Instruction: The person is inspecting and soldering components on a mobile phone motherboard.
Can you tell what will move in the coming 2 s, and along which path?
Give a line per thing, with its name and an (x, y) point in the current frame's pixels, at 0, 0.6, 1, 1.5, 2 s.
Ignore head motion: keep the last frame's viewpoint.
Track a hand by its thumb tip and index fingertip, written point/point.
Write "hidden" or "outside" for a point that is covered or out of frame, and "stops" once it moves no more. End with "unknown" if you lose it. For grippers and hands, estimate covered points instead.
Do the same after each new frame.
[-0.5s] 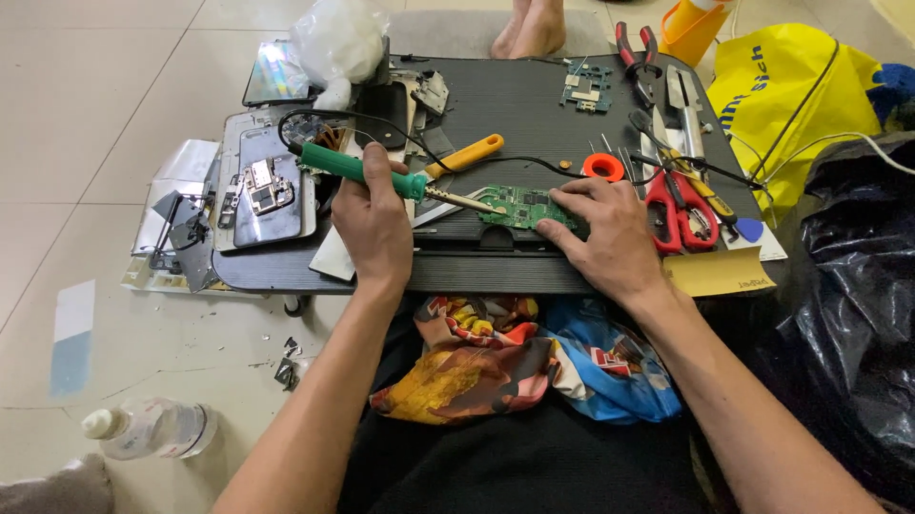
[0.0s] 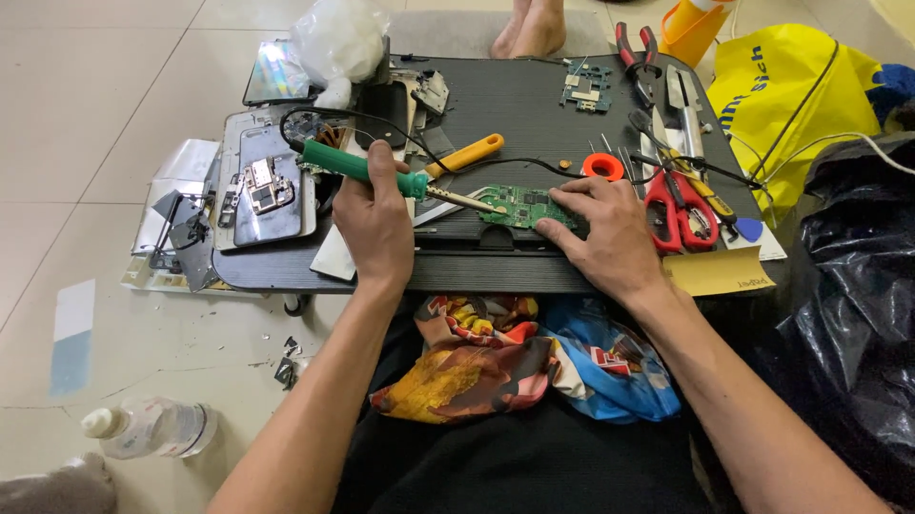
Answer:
green phone motherboard: (526, 210) (547, 194) (557, 205) (543, 220) (543, 223)
right hand: (541, 222)/(550, 194) (558, 200)/(565, 169) (583, 177)/(568, 171) (565, 188)/(562, 193) (565, 190)/(559, 195)

